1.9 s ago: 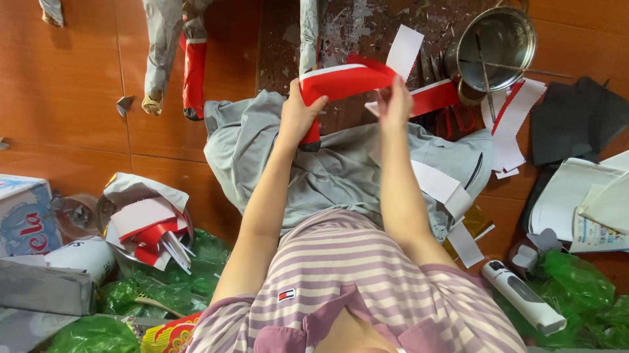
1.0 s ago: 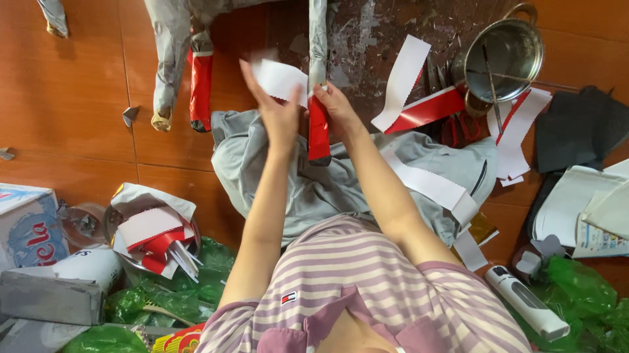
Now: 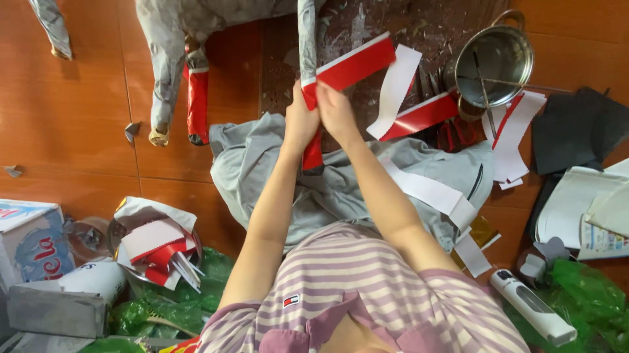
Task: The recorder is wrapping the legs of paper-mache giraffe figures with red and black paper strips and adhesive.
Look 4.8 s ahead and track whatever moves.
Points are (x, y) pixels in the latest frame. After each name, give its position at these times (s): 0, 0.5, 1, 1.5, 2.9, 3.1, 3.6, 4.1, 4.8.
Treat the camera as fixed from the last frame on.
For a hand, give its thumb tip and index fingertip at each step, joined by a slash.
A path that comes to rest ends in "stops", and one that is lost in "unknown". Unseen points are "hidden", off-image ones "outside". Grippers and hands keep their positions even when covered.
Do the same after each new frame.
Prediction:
paper-mache giraffe figure: (246, 10) (242, 9) (235, 2) stops
red paper strip with white back: (349, 67) (286, 76) (332, 53) (320, 63) (291, 37) (287, 35) (301, 39) (300, 42) (307, 32)
glue brush: (484, 93) (484, 93) (484, 93) (484, 93) (454, 85) (441, 84) (331, 61) (327, 51) (497, 99)
left hand: (318, 97)/(303, 78) (297, 77)/(256, 48) (325, 61)/(286, 12) (317, 82)/(300, 56) (277, 32)/(286, 17) (275, 31)/(285, 18) (294, 42)/(300, 29) (302, 58)/(294, 24) (310, 44)/(304, 15)
right hand: (325, 85)/(321, 82) (311, 61)/(291, 72) (327, 65)/(323, 89) (312, 53)/(311, 48) (450, 116)/(454, 107) (437, 120)/(433, 109) (359, 94)/(355, 78) (362, 74)/(356, 66) (419, 84)/(411, 82)

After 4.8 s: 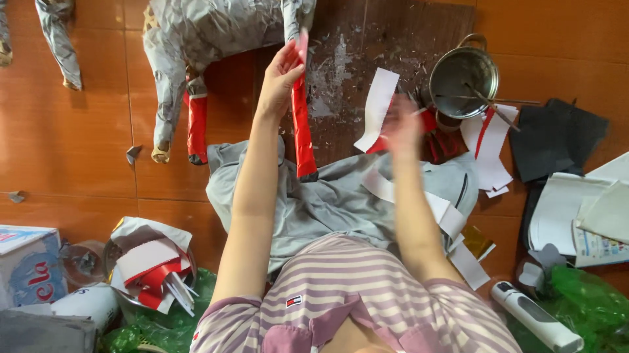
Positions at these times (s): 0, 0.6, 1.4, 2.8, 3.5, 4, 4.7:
paper-mache giraffe figure: (231, 29) (228, 31) (228, 33) (239, 25) (317, 71) (313, 44) (326, 36)
red paper strip with white back: (299, 57) (305, 73) (295, 83) (311, 83) (423, 72) (400, 50) (400, 50)
left hand: (302, 67)/(295, 42) (291, 67)/(284, 54) (306, 88)/(278, 64) (146, 143)/(162, 129) (307, 155)/(314, 146) (278, 163)/(298, 147) (325, 212)/(330, 211)
right hand: (403, 100)/(396, 99) (310, 76)/(308, 81) (290, 67)/(298, 72) (326, 96)/(299, 109) (471, 123)/(477, 114) (517, 167)/(514, 174) (527, 173)/(529, 170)

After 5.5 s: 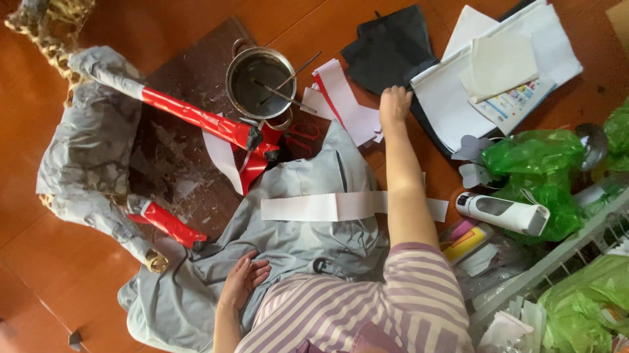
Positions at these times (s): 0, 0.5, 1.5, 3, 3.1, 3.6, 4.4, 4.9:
paper-mache giraffe figure: (93, 137) (93, 137) (93, 137) (132, 198) (130, 199) (126, 199) (122, 197) (130, 201)
black paper sheet: (385, 69) (413, 64) (188, 244) (159, 231) (158, 231) (168, 228) (166, 233) (171, 234)
left hand: (247, 259)/(256, 251) (253, 253)/(261, 244) (199, 248)/(190, 239) (167, 220)/(180, 210) (163, 220)/(171, 209) (166, 215)/(160, 201) (167, 214)/(171, 204) (172, 212)/(171, 206)
right hand: (388, 93)/(388, 95) (402, 74)/(401, 75) (221, 228)/(209, 204) (153, 227)/(153, 219) (153, 222)/(153, 215) (149, 211)/(153, 206) (165, 222)/(160, 208) (178, 215)/(163, 212)

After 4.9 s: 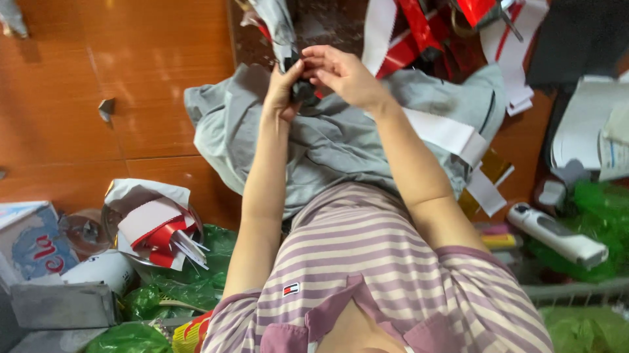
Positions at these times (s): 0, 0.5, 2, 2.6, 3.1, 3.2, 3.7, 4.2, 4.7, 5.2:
paper-mache giraffe figure: (275, 18) outside outside outside outside outside outside outside outside outside
long red paper strip with white back: (452, 137) (453, 127) (371, 112) (346, 133) (323, 86) (332, 94) (329, 73) (327, 81) (337, 101) (353, 83)
black paper sheet: (300, 83) (285, 84) (285, 85) (293, 88) (301, 91) (301, 91) (301, 91) (301, 91) (312, 94) (316, 86)
left hand: (301, 61)/(297, 54) (287, 58)/(282, 52) (279, 49)/(286, 54) (232, 76)/(266, 67) (278, 78)/(280, 72) (279, 80)/(280, 75) (290, 72)/(292, 73) (284, 65)/(298, 55) (301, 65)/(302, 52) (285, 57)/(325, 47)
right hand: (319, 69)/(307, 54) (405, 106)/(410, 95) (292, 68)/(271, 49) (274, 102)/(258, 95) (321, 84)/(319, 108) (323, 62)/(312, 78) (300, 62)/(306, 69) (301, 62)/(301, 60) (295, 72)/(292, 61) (288, 57)/(306, 9)

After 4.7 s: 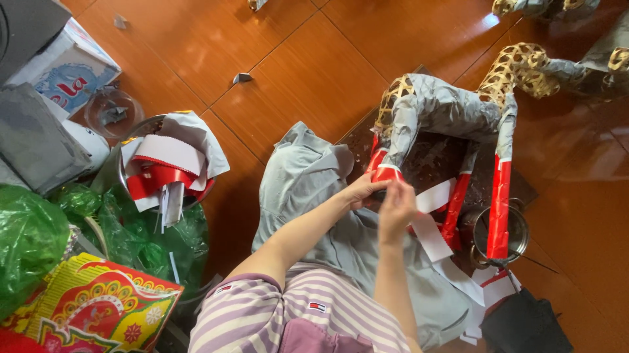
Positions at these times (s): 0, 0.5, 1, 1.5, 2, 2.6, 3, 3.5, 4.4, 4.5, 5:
paper-mache giraffe figure: (450, 108) (454, 112) (456, 111) (455, 111) (454, 111) (450, 109) (434, 132) (403, 142) (398, 140) stops
long red paper strip with white back: (421, 221) (424, 221) (388, 178) (382, 173) (359, 111) (440, 174) (427, 180) (423, 188) (386, 151) (381, 152) (383, 158)
black paper sheet: (376, 198) (382, 197) (388, 196) (385, 193) (381, 193) (376, 193) (370, 188) (369, 188) stops
left hand: (391, 180)/(393, 175) (384, 167)/(404, 186) (384, 181)/(377, 156) (372, 178)/(373, 190) (378, 135)/(373, 132) (389, 173)/(392, 177) (392, 174)/(389, 175) (391, 188)/(391, 168) (382, 127)/(371, 106) (364, 142)/(359, 139) (371, 174)/(375, 169)
right hand: (396, 181)/(398, 175) (389, 169)/(418, 163) (393, 168)/(387, 164) (392, 165)/(386, 163) (375, 172)/(403, 157) (410, 170)/(407, 167) (470, 196)/(463, 190) (382, 154)/(383, 171) (405, 170)/(388, 167) (401, 180)/(370, 184) (433, 181)/(428, 156)

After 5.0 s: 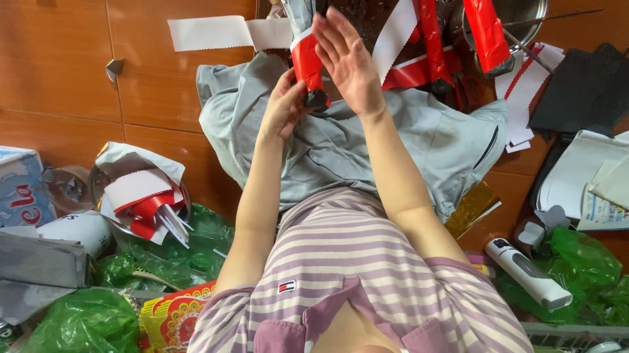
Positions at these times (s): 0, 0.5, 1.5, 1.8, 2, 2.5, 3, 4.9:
long red paper strip with white back: (300, 49) (302, 47) (308, 47) (311, 49) (311, 52) (321, 66) (323, 66) (359, 36)
left hand: (302, 81)/(304, 67) (295, 67)/(288, 50) (310, 96)/(304, 69) (317, 98)/(311, 73) (315, 97)/(313, 76) (315, 98)/(314, 86) (309, 86)/(317, 76) unknown
right hand: (359, 42)/(336, 7) (331, 60)/(300, 73) (342, 57)/(333, 43) (325, 53)/(323, 50) (312, 73)/(315, 79) (335, 80)/(338, 89) (342, 81)/(341, 86) (321, 48)/(329, 34)

